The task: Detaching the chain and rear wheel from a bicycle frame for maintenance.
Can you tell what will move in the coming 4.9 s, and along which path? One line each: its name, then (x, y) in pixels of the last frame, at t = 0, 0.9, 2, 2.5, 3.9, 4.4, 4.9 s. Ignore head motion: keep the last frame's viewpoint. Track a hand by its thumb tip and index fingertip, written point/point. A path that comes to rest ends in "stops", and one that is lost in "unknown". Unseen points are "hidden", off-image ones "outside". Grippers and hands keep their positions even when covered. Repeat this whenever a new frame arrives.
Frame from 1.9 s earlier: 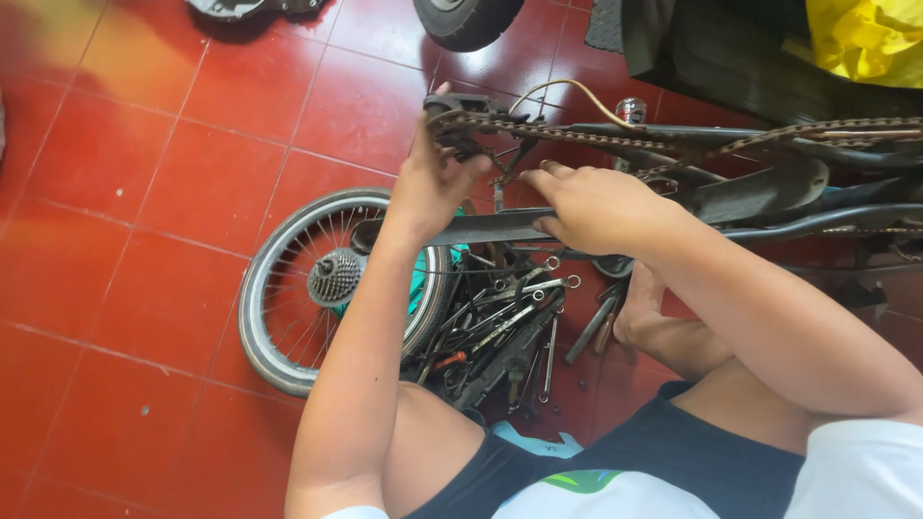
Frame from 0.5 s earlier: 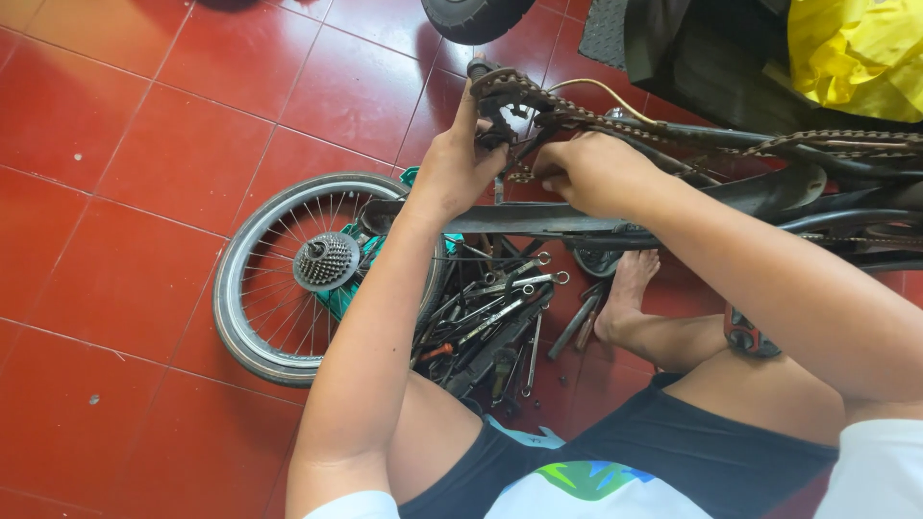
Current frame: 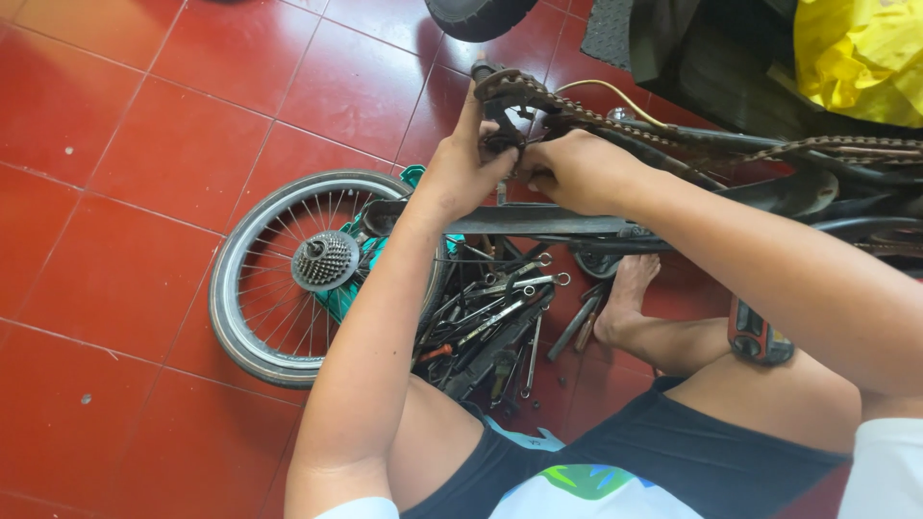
rusty bicycle chain: (580, 115) (569, 129) (580, 132) (566, 137) (556, 126) (651, 160) (653, 155)
rear derailleur: (500, 108) (480, 118) (480, 118) (480, 118) (463, 126) (456, 141) (472, 116)
left hand: (502, 157)/(472, 73) (510, 201)/(511, 191) (471, 193)/(475, 184) (490, 218)/(488, 183) (511, 202)/(507, 178) (471, 192)/(473, 167) (461, 138)/(474, 128)
right hand: (546, 189)/(530, 183) (525, 181)/(522, 164) (522, 171)/(520, 160) (522, 177)/(525, 168) (516, 167)/(535, 169) (504, 185)/(507, 165) (495, 161)/(492, 153)

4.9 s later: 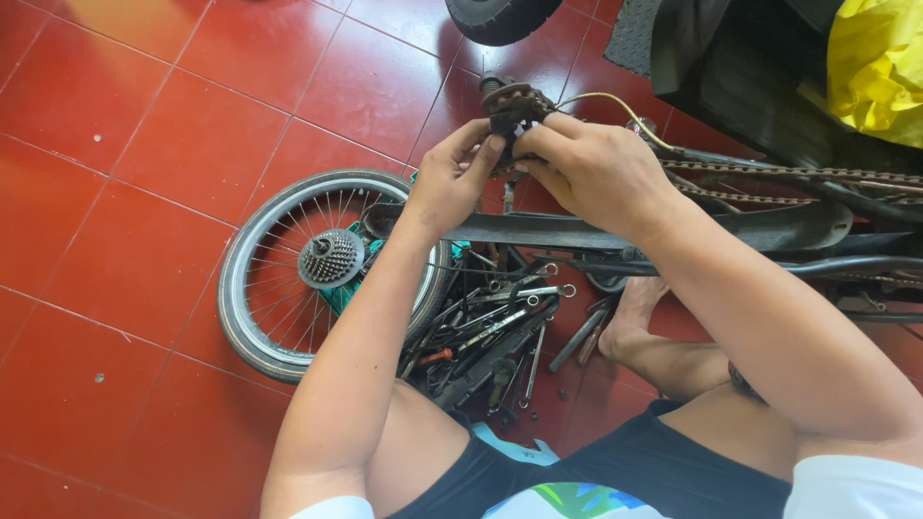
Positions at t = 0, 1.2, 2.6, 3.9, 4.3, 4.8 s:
rusty bicycle chain: (685, 167) (696, 178) (680, 171) (623, 37) (608, 79) (609, 130)
rear derailleur: (512, 115) (534, 104) (546, 107) (577, 114) (562, 114) (513, 116)
left hand: (493, 137)/(507, 129) (521, 128)/(519, 120) (525, 132)/(522, 121) (533, 159)/(536, 129) (520, 154)/(522, 128) (511, 173)/(508, 141)
right hand: (528, 161)/(527, 154) (524, 161)/(538, 158) (528, 172)/(519, 162) (647, 36)/(657, 1) (646, 92)/(639, 72) (627, 153)/(623, 109)

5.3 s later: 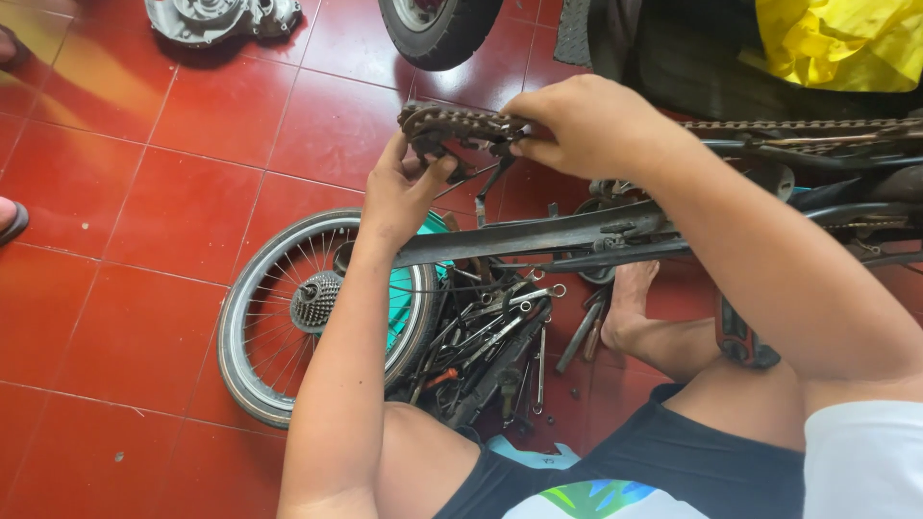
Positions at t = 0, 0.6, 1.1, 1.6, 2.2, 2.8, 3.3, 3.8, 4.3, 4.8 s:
rusty bicycle chain: (493, 124) (491, 127) (515, 140) (564, 180) stops
rear derailleur: (440, 133) (437, 133) (438, 140) (447, 155) (446, 149) (456, 155) (451, 176) (466, 191) stops
yellowish shift cable: (519, 118) (519, 118) (519, 118) (502, 114) (497, 102) (516, 95) (594, 116) (602, 139) stops
left hand: (450, 171)/(434, 134) (451, 148)/(416, 98) (456, 155)/(419, 102) (455, 186)/(428, 126) (456, 190)/(428, 124) (454, 202)/(434, 143) (446, 214)/(439, 158) (455, 221)/(448, 174) stops
right hand: (525, 149)/(512, 124) (529, 155)/(511, 134) (518, 126)/(519, 82) (523, 141)/(508, 156) (530, 171)/(506, 160) (528, 139)/(510, 166) (531, 150)/(518, 165) (543, 146)/(533, 166) (538, 164)/(543, 171) (539, 155)/(532, 173)

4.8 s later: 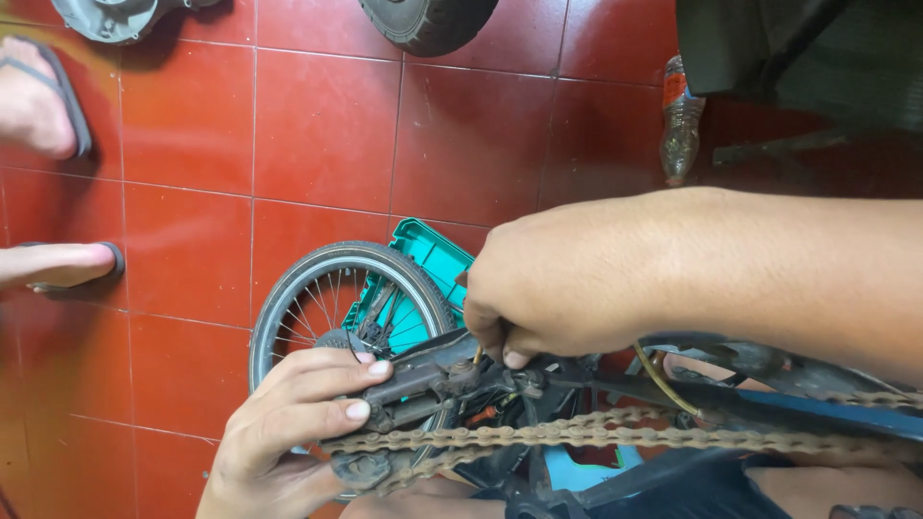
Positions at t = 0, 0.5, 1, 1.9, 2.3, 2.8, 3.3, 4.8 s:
rear derailleur: (408, 404) (408, 403) (409, 397) (343, 502) (341, 497) outside outside outside
yellowish shift cable: (648, 368) (674, 399) (534, 246) (475, 316) (477, 309) (484, 308) (626, 325) (477, 212)
left hand: (389, 472)/(364, 413) (387, 467)/(368, 422) (391, 465)/(374, 404) (372, 493)/(334, 420) (375, 493)/(337, 417) outside/(323, 474) outside/(320, 500) (352, 480)/(248, 413)
right hand: (528, 354)/(517, 369) (539, 370)/(535, 378) (517, 360)/(522, 340) (503, 378)/(488, 367) (495, 374)/(496, 359) (491, 408)/(456, 366) (494, 406)/(478, 378) outside/(436, 456)

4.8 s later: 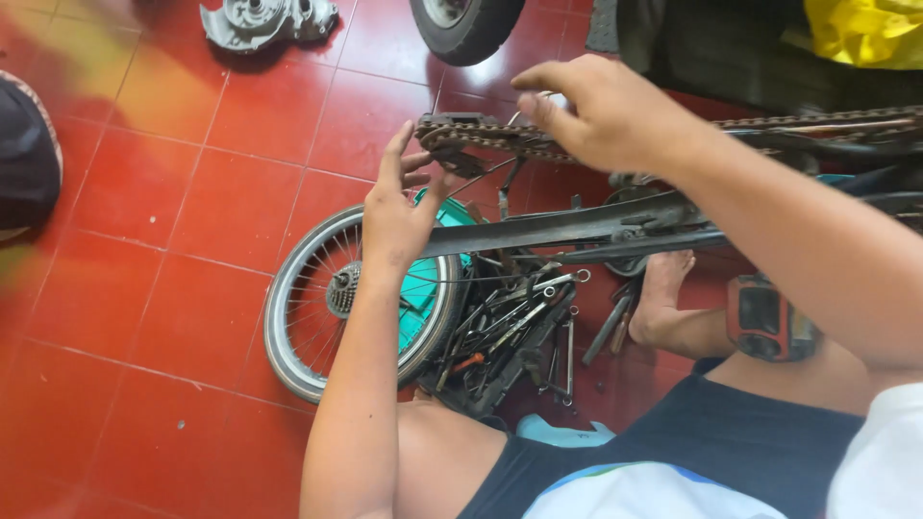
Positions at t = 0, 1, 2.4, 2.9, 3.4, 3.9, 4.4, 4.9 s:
rusty bicycle chain: (526, 137) (678, 132) (717, 108) (650, 56) (746, 62) (816, 86) (817, 91) (787, 103)
rear derailleur: (454, 140) (489, 114) (489, 114) (489, 114) (489, 114) (557, 115) (544, 122) (541, 123)
left hand: (459, 183)/(413, 124) (404, 163)/(394, 139) (464, 248)/(456, 211) (472, 215)/(470, 188) (473, 165)/(457, 125) (488, 151)/(485, 116) (482, 158)/(481, 124) (480, 156)/(479, 122)
right hand: (534, 106)/(528, 94) (743, 113)/(759, 78) (828, 54)/(853, 41) (784, 59)/(805, 36) outside outside outside outside

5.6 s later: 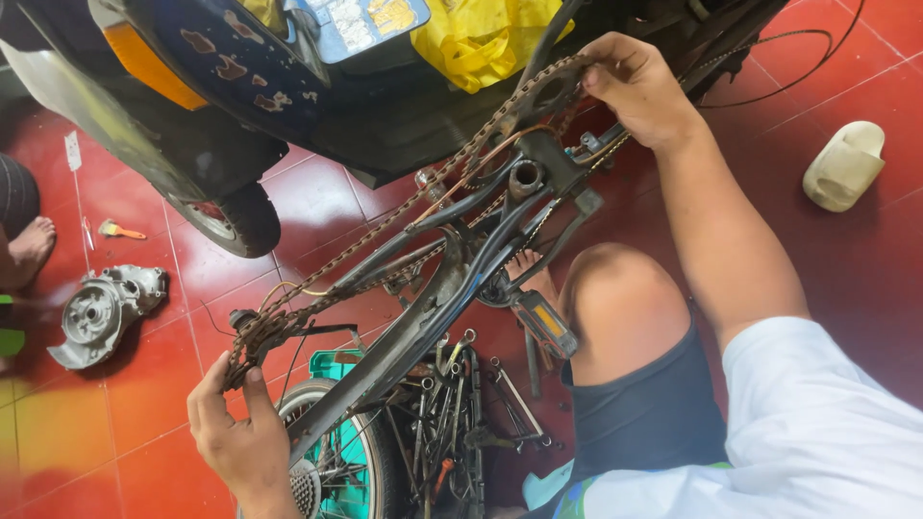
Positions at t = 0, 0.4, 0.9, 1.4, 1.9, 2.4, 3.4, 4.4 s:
rusty bicycle chain: (447, 170) (451, 171) (449, 171) (447, 169) (408, 201) (310, 308) stops
silver wrench: (519, 401) (519, 401) (519, 401) (519, 401) (519, 401) (519, 401) (519, 401) (371, 330)
left hand: (254, 377)/(227, 359) (254, 382)/(227, 365) (251, 381)/(223, 362) (249, 382)/(220, 360) (232, 382)/(201, 359) (256, 459)/(197, 436) (316, 484)/(302, 443) (245, 456)/(190, 438)
right hand: (585, 82)/(578, 66) (593, 80)/(588, 62) (587, 92)/(582, 74) (588, 101)/(582, 86) (565, 104)/(559, 87) (463, 292)/(450, 282) (503, 391)/(516, 388) (461, 357)/(424, 341)

